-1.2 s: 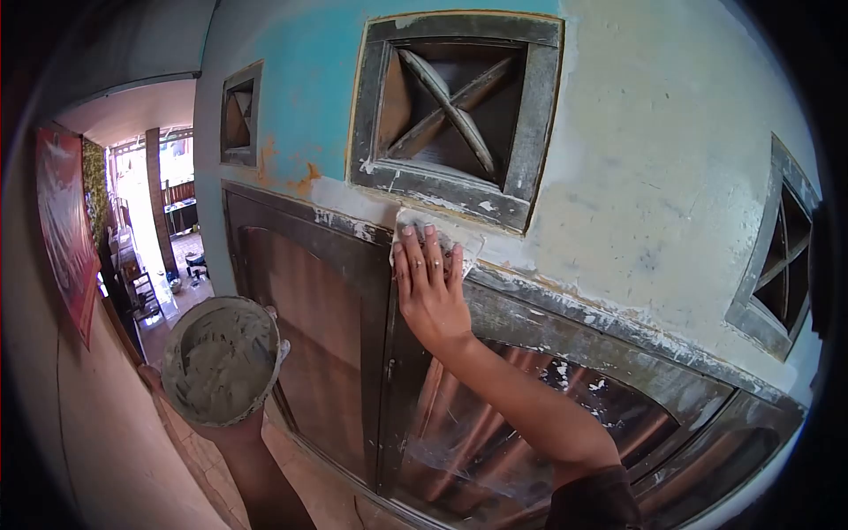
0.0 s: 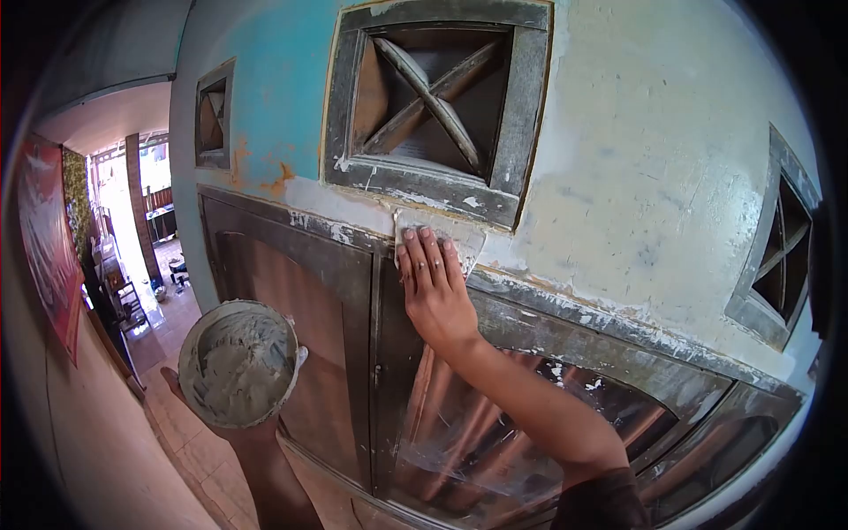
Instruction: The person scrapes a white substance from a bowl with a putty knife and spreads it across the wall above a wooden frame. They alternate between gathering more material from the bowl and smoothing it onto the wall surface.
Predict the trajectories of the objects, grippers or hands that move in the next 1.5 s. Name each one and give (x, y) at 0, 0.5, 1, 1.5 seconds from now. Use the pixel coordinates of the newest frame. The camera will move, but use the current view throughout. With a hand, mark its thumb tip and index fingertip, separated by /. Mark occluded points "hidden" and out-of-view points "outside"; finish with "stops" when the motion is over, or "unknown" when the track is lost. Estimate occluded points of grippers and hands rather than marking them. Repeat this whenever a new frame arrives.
left hand: (178, 380)/(198, 331) (196, 405)/(182, 358) (180, 374)/(217, 328) (176, 374)/(214, 326)

